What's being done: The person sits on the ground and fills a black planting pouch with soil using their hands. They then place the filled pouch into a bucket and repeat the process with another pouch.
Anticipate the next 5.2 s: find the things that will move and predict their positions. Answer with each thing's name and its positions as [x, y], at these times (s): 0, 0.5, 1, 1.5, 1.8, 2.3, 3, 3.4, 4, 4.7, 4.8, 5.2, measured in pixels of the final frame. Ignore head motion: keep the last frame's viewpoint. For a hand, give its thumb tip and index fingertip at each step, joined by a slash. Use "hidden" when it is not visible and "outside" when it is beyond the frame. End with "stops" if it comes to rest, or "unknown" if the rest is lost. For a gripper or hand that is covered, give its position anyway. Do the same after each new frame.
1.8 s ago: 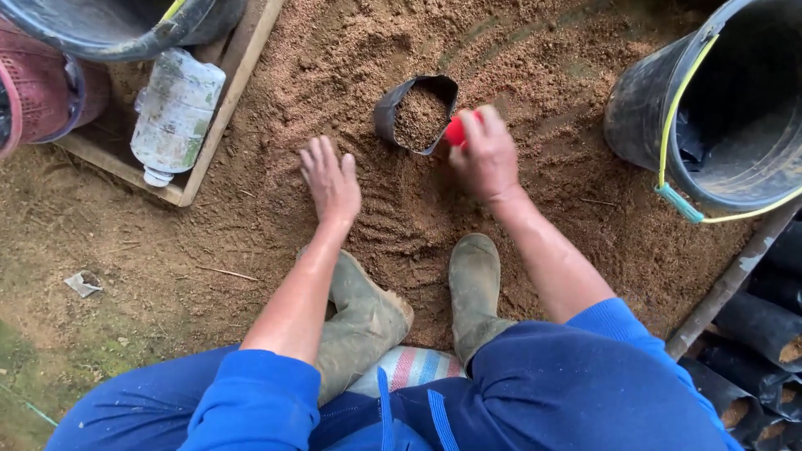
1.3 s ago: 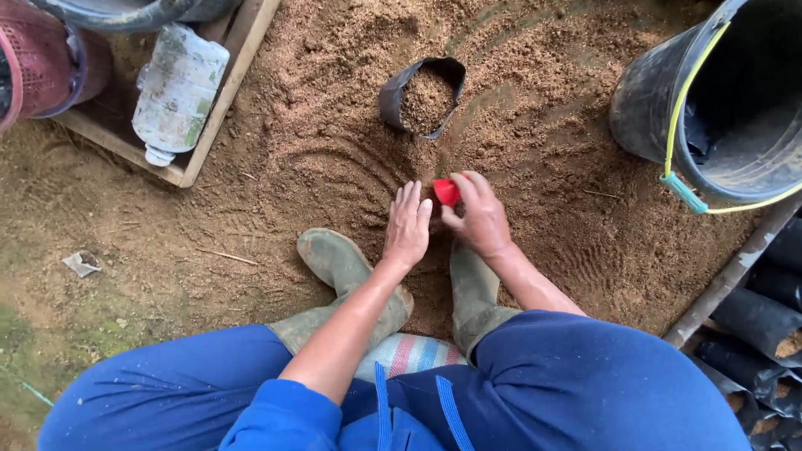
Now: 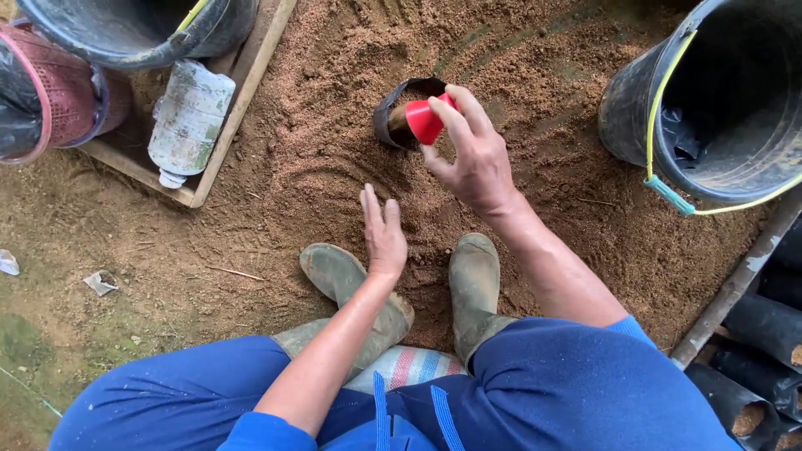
black planting pouch: [401, 110] [401, 110] [401, 110] [401, 110] [401, 110] [417, 113] [472, 183] [608, 274] [705, 372] outside outside outside
small red plastic cup: [426, 119] [505, 120] [418, 210] [462, 155] [446, 105] hidden hidden hidden [491, 158] stops
left hand: [388, 197]/[365, 182] [387, 122]/[357, 106] [394, 208]/[402, 214] [410, 181]/[414, 156] [393, 137]/[363, 113] [404, 131]/[389, 140] [439, 177]/[424, 186] [563, 282]/[537, 274] [709, 367]/[674, 356] outside outside outside
right hand: [434, 136]/[445, 94] [488, 135]/[509, 105] [415, 223]/[419, 193] [457, 176]/[467, 139] [444, 132]/[460, 93] [433, 123]/[449, 138] [508, 184]/[515, 189] [625, 296]/[619, 300] [722, 377]/[704, 376] outside outside outside

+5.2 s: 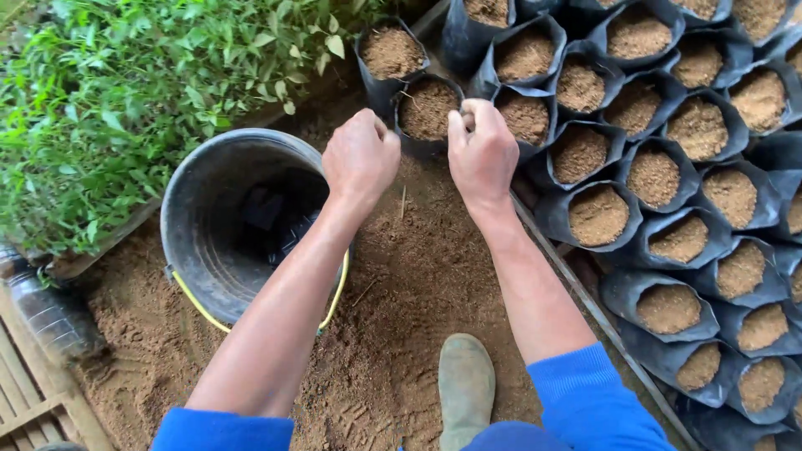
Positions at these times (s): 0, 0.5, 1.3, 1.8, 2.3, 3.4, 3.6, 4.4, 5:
left hand: [386, 139]/[382, 137] outside outside outside outside [142, 421]/[139, 417] [158, 380]/[153, 384] [122, 332]/[102, 345] [123, 273]/[92, 275]
right hand: [457, 113]/[466, 105] [416, 80]/[427, 97] [445, 323]/[455, 290] [246, 442]/[248, 406] [319, 225]/[319, 209] [336, 161]/[336, 154] [224, 263]/[223, 258] [165, 221]/[193, 184] [145, 241]/[160, 213]

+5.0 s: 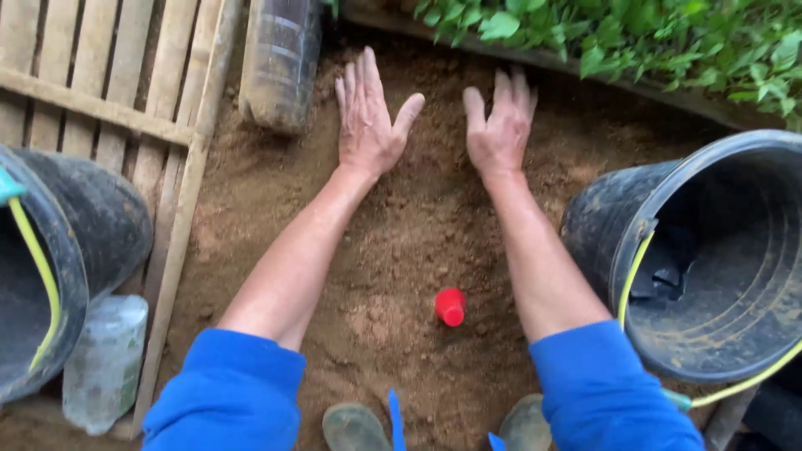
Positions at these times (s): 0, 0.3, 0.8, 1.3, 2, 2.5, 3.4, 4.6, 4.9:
left hand: [417, 100]/[365, 55] [438, 91]/[386, 43] [455, 101]/[447, 72] [409, 265]/[417, 233] [361, 383]/[336, 342] [431, 380]/[441, 376] outside [366, 437]/[367, 414] [349, 446]/[353, 421]
right hand: [470, 91]/[497, 71] [450, 86]/[484, 67] [449, 98]/[453, 80] [422, 252]/[415, 240] [456, 294]/[458, 267] [459, 304]/[464, 285] outside/[431, 401] [394, 395]/[395, 402] [581, 378]/[581, 382]

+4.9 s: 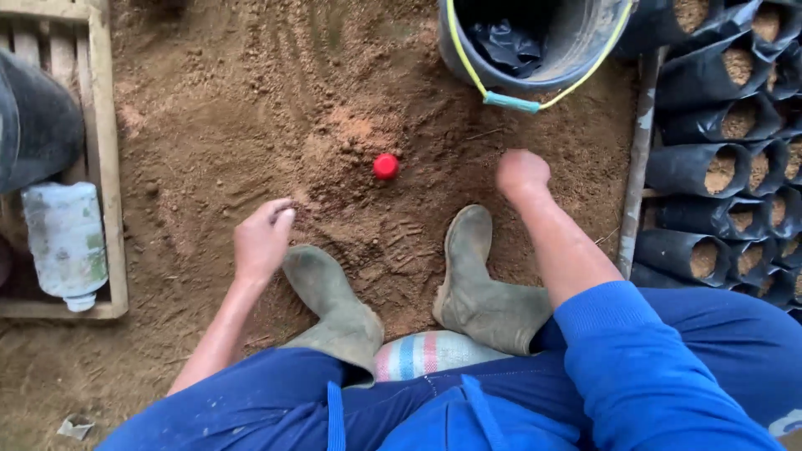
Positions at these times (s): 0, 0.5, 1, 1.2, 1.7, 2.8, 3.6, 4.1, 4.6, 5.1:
small red plastic cup: [385, 165] [385, 165] [385, 165] [385, 165] [385, 165] [385, 165] [385, 165] [385, 165] [403, 144] [452, 149]
left hand: [289, 211]/[291, 198] [245, 228]/[242, 183] [312, 218]/[288, 199] [279, 208]/[278, 192] [188, 169]/[185, 157] [285, 181]/[272, 182] [293, 180]/[261, 176] [318, 142]/[299, 127] [360, 128]/[359, 119] [378, 147]/[357, 124]
right hand: [500, 169]/[502, 175] [514, 139]/[512, 145] [379, 255]/[390, 260] [375, 332]/[359, 322] [353, 306]/[329, 306] [367, 260]/[343, 250] [513, 139]/[532, 112] [388, 135]/[385, 104] [395, 150]/[400, 124] [484, 125]/[488, 109]

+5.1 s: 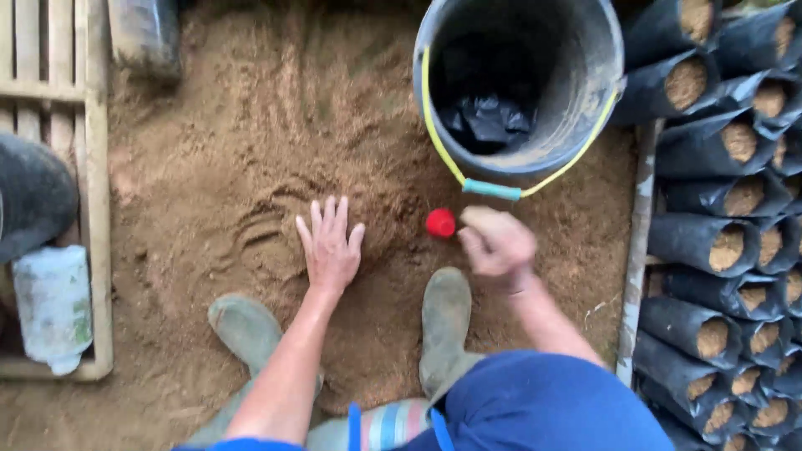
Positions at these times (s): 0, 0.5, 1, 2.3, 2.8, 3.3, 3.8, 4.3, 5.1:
black planting pouch: hidden [471, 125] [495, 80] [343, 339] [315, 373] [309, 349] [322, 344] [305, 367] [314, 358]
left hand: [361, 230]/[341, 206] [284, 229]/[265, 217] [411, 184]/[422, 171] [344, 328]/[344, 319] [321, 372]/[327, 360] [319, 367]/[315, 356] [290, 374]/[278, 353] [271, 370]/[275, 362] [284, 362]/[283, 364]
right hand: [462, 224]/[466, 209] [481, 136]/[501, 113] [537, 114]/[536, 110] [349, 360]/[354, 325] [329, 387]/[326, 358] [332, 357]/[331, 343] [342, 316]/[346, 312] [328, 361]/[326, 364] [332, 360]/[320, 351]

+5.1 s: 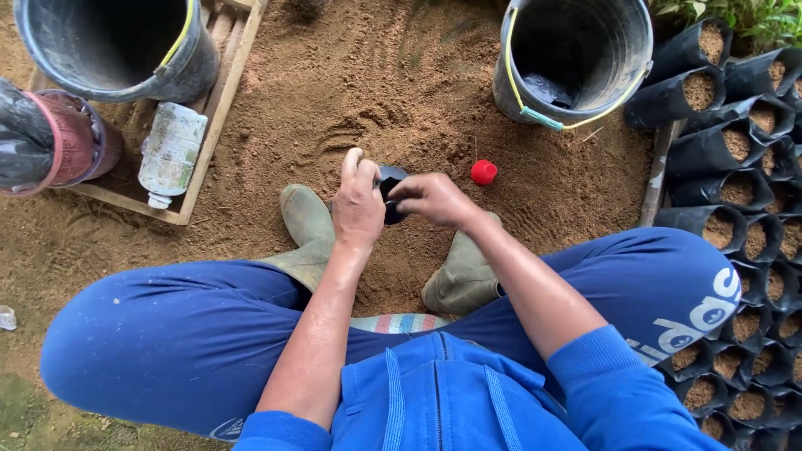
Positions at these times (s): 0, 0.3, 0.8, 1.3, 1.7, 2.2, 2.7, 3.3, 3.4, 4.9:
black planting pouch: [391, 193] [395, 186] [380, 178] [381, 171] stops
left hand: [371, 186]/[374, 181] [371, 179]/[387, 173] [358, 179]/[367, 187] [364, 190]/[370, 158] [374, 192]/[378, 156] [373, 193]/[376, 158] [377, 195]/[372, 161] [378, 196]/[372, 162] [380, 197]/[374, 163] [371, 194]/[363, 160]
right hand: [400, 205]/[393, 195] [440, 167]/[441, 142] [411, 173]/[413, 150] [423, 147]/[427, 130] [393, 166]/[392, 155] [393, 163]/[393, 163] [402, 175]/[399, 175] [393, 167]/[394, 171] [394, 168]/[391, 173] [422, 157]/[424, 152]

